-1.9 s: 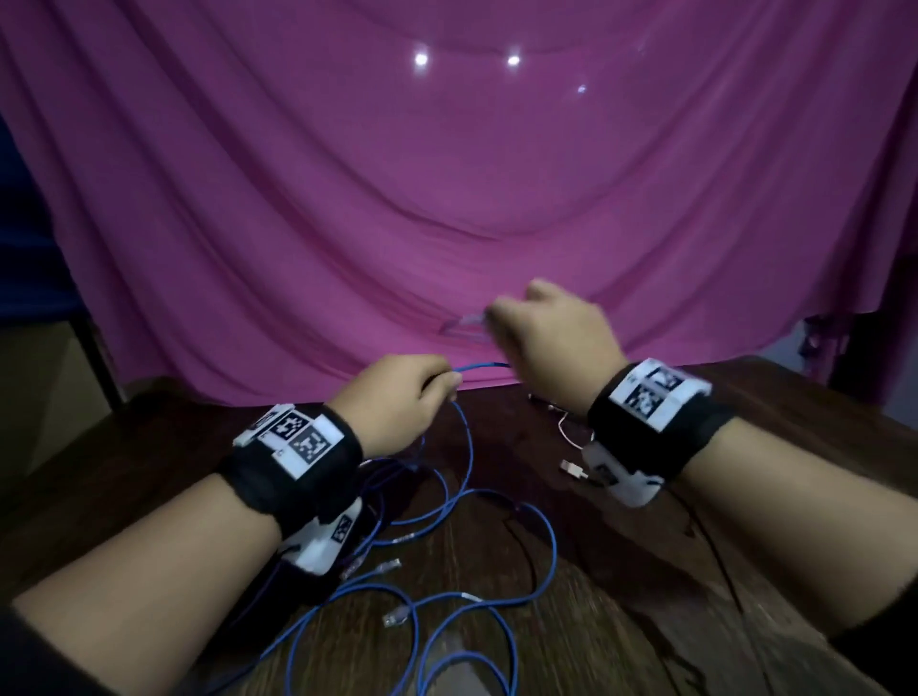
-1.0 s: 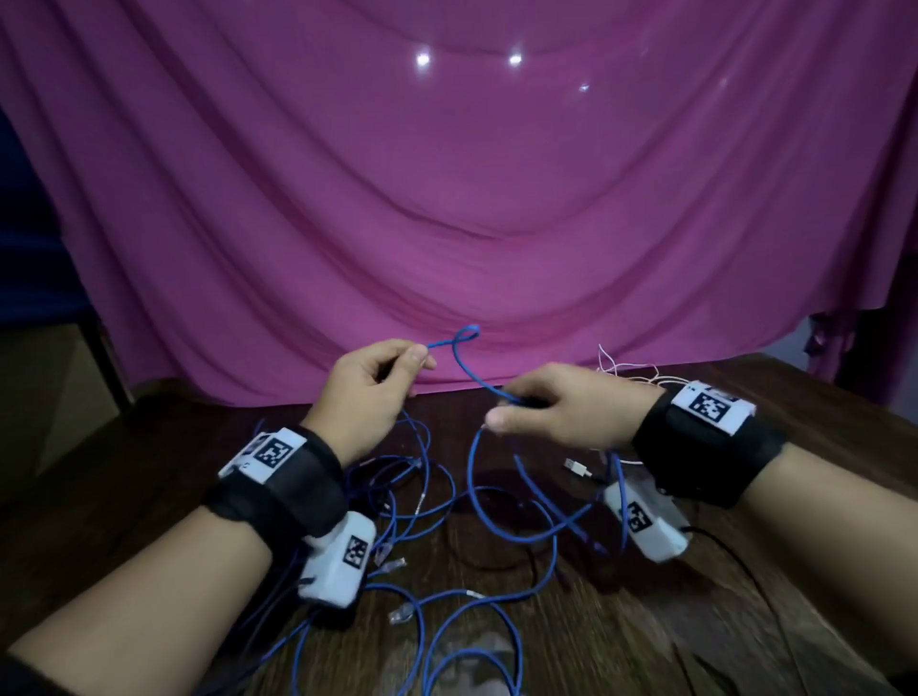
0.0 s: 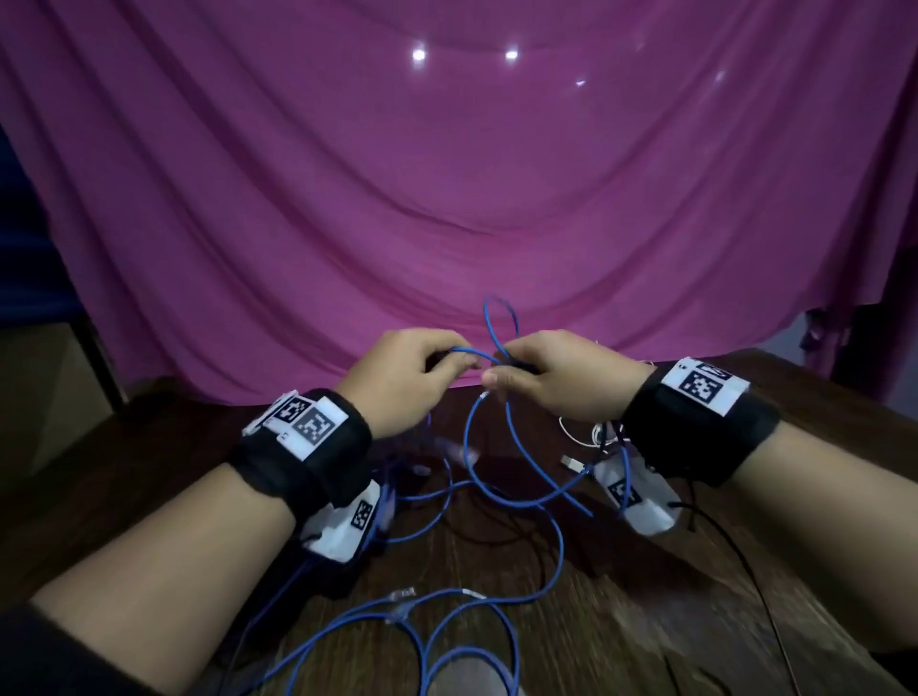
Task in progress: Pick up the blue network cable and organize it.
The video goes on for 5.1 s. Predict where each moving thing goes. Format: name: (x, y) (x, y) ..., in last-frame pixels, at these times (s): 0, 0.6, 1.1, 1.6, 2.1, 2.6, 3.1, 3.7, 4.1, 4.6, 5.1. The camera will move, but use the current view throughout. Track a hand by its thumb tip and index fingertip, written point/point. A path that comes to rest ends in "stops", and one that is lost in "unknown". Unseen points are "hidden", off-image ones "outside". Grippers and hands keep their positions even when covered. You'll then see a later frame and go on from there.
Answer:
blue network cable: (505, 402) (535, 393) (383, 323) (305, 408) (267, 414) stops
blue network cable: (394, 538) (394, 538) (394, 538) (394, 538) (331, 538) (497, 361) (468, 326) (473, 379) (507, 282) (519, 277) (496, 348)
left hand: (474, 353)/(470, 368) (474, 372)/(475, 367) (338, 330)/(349, 338) (255, 411)/(261, 422) (301, 349)/(295, 342) (412, 348)/(421, 374) (479, 397)/(477, 385) (468, 336)/(456, 371) (428, 354)/(431, 383) (429, 375)/(424, 403) (417, 374)/(416, 399)
right hand: (482, 377)/(506, 392) (518, 348)/(535, 380) (377, 313)/(396, 327) (384, 437)/(402, 439) (476, 417)/(487, 426) (545, 210)/(547, 225) (529, 244)/(530, 258) (469, 353)/(501, 363) (560, 223)/(583, 249) (578, 228)/(599, 246) (524, 333)/(533, 355)

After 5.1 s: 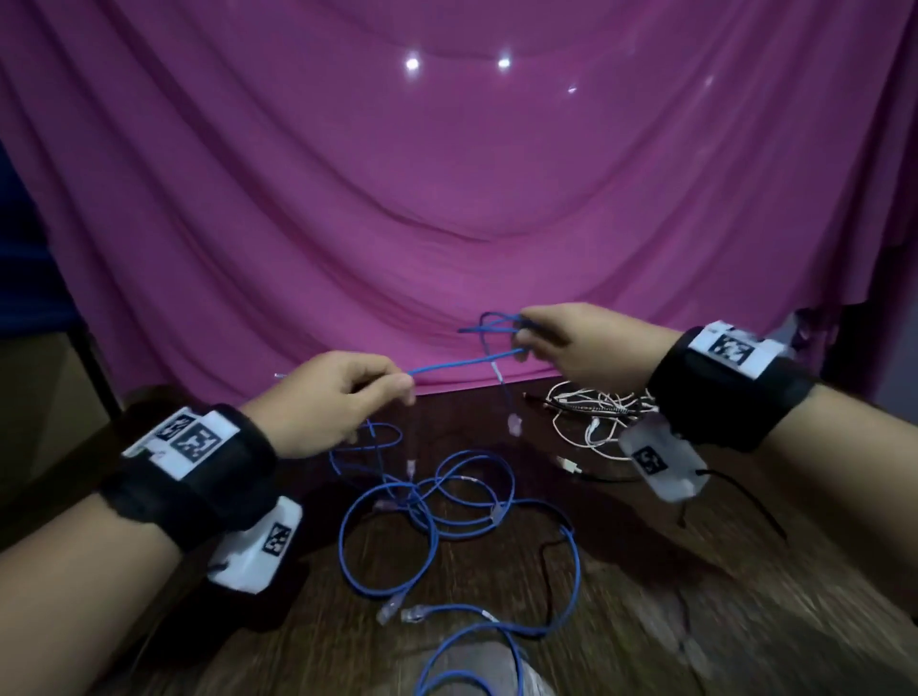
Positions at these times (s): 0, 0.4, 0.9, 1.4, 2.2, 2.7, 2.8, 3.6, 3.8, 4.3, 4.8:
blue network cable: (488, 352) (614, 257) (416, 314) (433, 316) (359, 394) stops
blue network cable: (452, 495) (452, 495) (452, 495) (452, 495) (360, 496) (432, 407) (444, 412) (443, 306) (440, 307) (448, 293) (458, 278)
left hand: (411, 378)/(410, 403) (353, 416)/(353, 436) (459, 361)/(445, 382) (356, 348)/(378, 355) (344, 445)/(340, 466) (347, 348)/(357, 376) (354, 346)/(361, 377) (315, 324)/(320, 377) (309, 343)/(292, 373) (288, 353)/(299, 396) (288, 385)/(293, 403)
right hand: (515, 337)/(524, 357) (672, 214)/(659, 240) (454, 345)/(443, 350) (462, 321)/(463, 345) (353, 405)/(376, 403) (485, 305)/(481, 319) (501, 278)/(497, 296) (559, 281)/(594, 305) (583, 262)/(626, 283) (629, 244)/(669, 273) (646, 264)/(672, 288)

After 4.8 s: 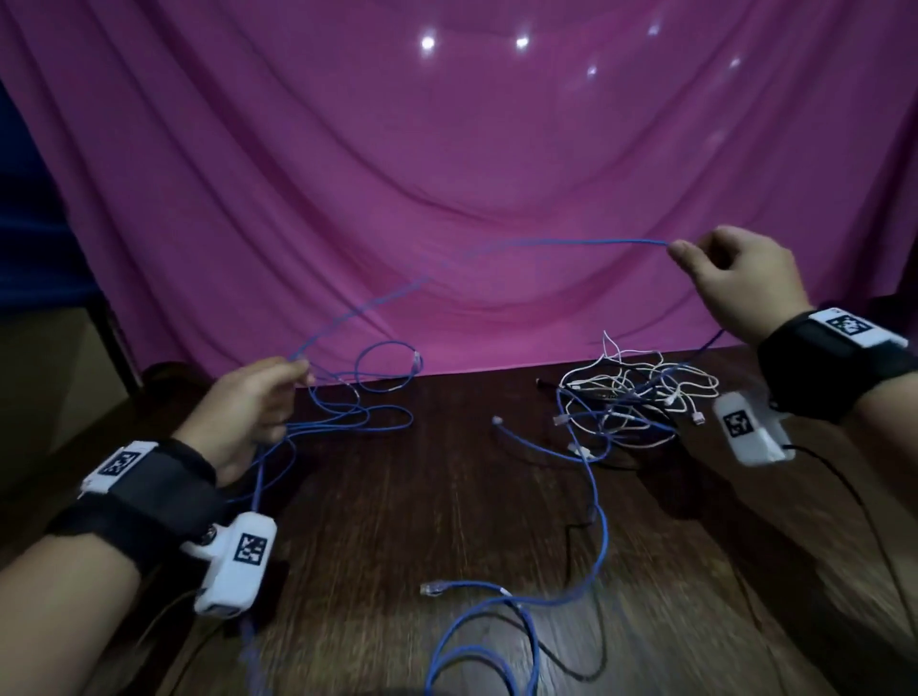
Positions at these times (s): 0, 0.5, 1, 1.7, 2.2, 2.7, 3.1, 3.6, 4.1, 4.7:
blue network cable: (480, 253) (405, 404) (457, 417) (610, 252) (474, 365) (568, 283) (533, 394) (432, 394) (390, 386) (317, 412)
left hand: (303, 362)/(308, 380) (311, 271)/(372, 322) (456, 324)/(468, 398) (545, 468)/(553, 492) (474, 355)/(472, 377) (403, 410)/(391, 434) (426, 416)/(413, 431) (438, 373)/(422, 381) (359, 335)/(361, 360) (343, 380)/(341, 384)
right hand: (671, 247)/(696, 273) (493, 359)/(499, 360) (485, 331)/(482, 360) (676, 41)/(651, 95) (474, 381)/(503, 386) (670, 215)/(661, 257) (588, 258)/(614, 284) (463, 378)/(472, 390) (428, 375)/(435, 347) (504, 480)/(527, 500)

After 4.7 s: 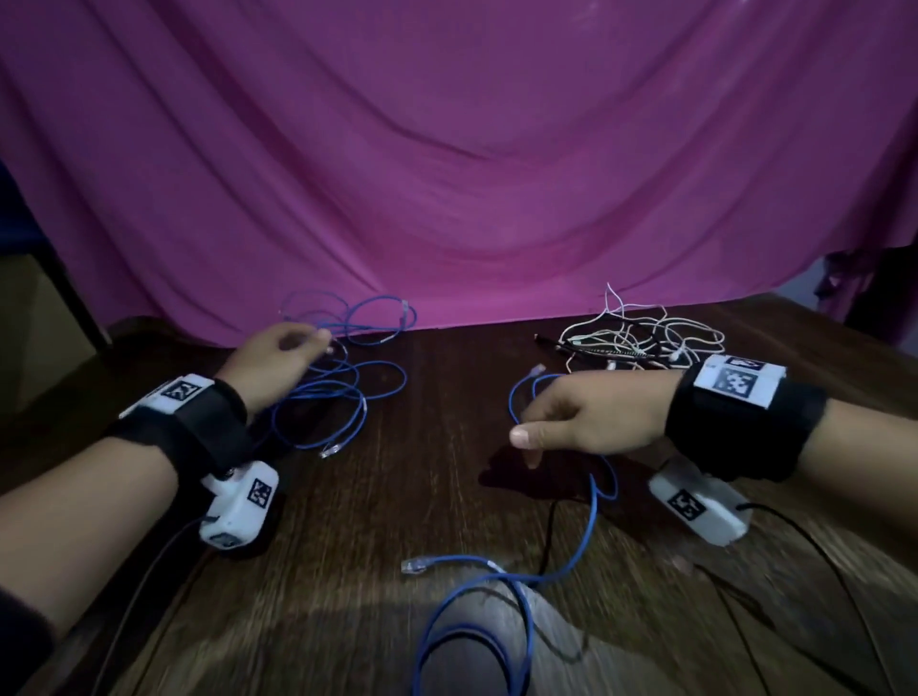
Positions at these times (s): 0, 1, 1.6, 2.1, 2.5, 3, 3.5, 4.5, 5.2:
blue network cable: (531, 578) (504, 321) (559, 368) (493, 342) (425, 353) (457, 356) (467, 375) (411, 345) (427, 335)
left hand: (328, 334)/(326, 338) (406, 368)/(382, 399) (447, 358)/(440, 337) (457, 322)/(445, 308) (388, 288)/(389, 281) (423, 313)/(439, 307) (423, 328)/(434, 332) (337, 301)/(351, 299) (322, 290)/(327, 312)
right hand: (509, 441)/(532, 462) (613, 244)/(627, 260) (606, 253)/(605, 282) (547, 238)/(548, 271) (456, 370)/(476, 371) (480, 332)/(475, 293) (482, 331)/(489, 332) (474, 346)/(481, 371) (487, 372)/(511, 380)

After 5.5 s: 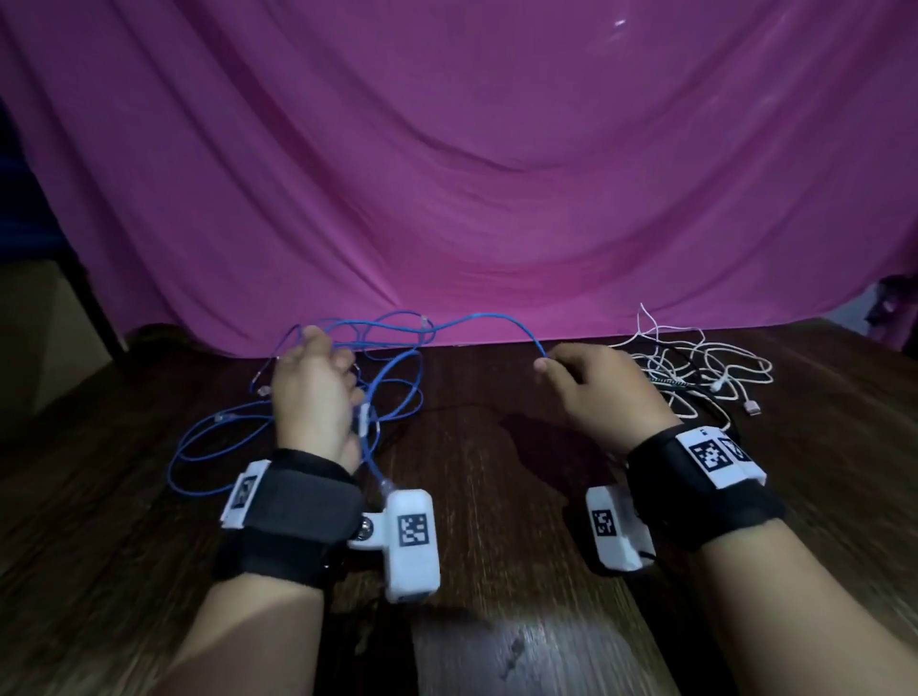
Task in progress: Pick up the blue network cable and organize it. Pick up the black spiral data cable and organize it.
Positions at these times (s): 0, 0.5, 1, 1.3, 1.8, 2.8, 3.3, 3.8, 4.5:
blue network cable: (416, 344) (458, 372) (333, 290) (329, 384) (364, 387) (405, 412) (399, 419) (346, 410) (346, 410)
black spiral data cable: (671, 385) (671, 385) (671, 385) (671, 385) (671, 385) (617, 406) (559, 556) (598, 588) (691, 278)
bunch of white cables: (688, 369) (688, 369) (688, 369) (688, 369) (688, 369) (646, 406) (577, 546) (546, 536) (546, 536)
left hand: (313, 328)/(328, 344) (459, 359)/(455, 360) (322, 268)/(334, 260) (364, 387)/(324, 368) (399, 418)/(368, 371) (451, 536)/(442, 437) (415, 508)/(389, 438) (555, 580)/(537, 553) (575, 222)/(599, 290)
right hand: (537, 364)/(554, 389) (459, 416)/(453, 423) (474, 392)/(469, 384) (474, 404)/(472, 408) (474, 417)/(476, 422) (635, 433)/(621, 388) (606, 592)/(549, 502) outside (661, 354)/(659, 368)

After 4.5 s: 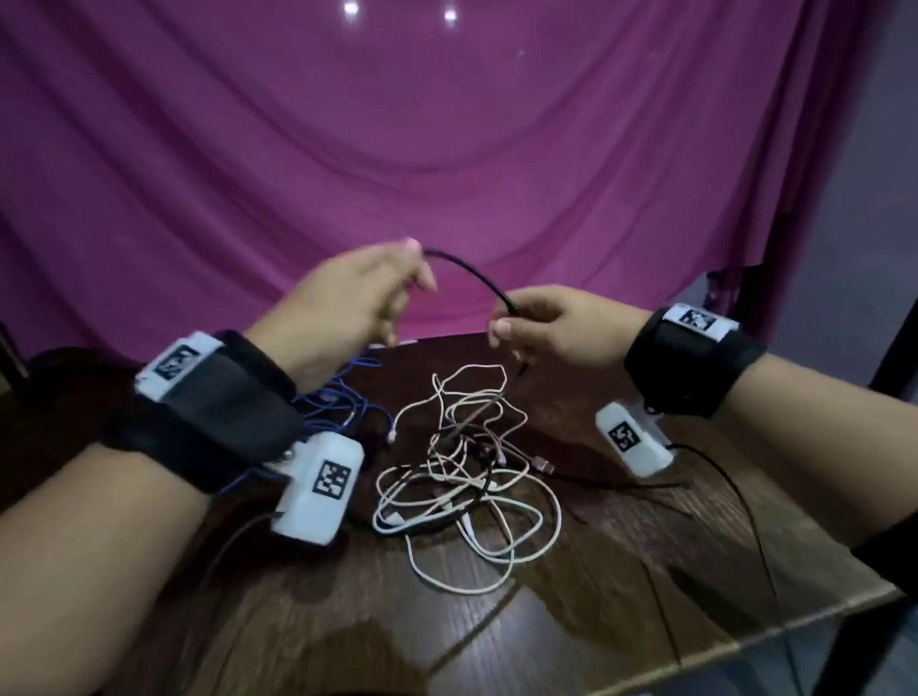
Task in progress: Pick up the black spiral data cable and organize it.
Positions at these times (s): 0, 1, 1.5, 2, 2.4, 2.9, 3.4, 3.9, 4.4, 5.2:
black spiral data cable: (473, 273) (384, 381) (406, 346) (408, 340) (387, 348) (393, 360) (382, 372) (395, 347) (381, 338) (370, 374)
left hand: (412, 241)/(432, 284) (336, 318)/(357, 324) (374, 347)/(393, 355) (395, 351)/(405, 360) (388, 351)/(375, 370) (378, 345)/(389, 361) (370, 334)/(394, 367) (381, 344)/(400, 367) (355, 330)/(361, 359) (348, 353)/(367, 365)
right hand: (496, 329)/(498, 339) (383, 400)/(396, 399) (393, 352)/(402, 356) (402, 336)/(409, 353) (399, 344)/(397, 352) (411, 339)/(408, 345) (393, 356)/(400, 354) (417, 329)/(424, 349) (434, 318)/(451, 350) (373, 371)/(384, 388)

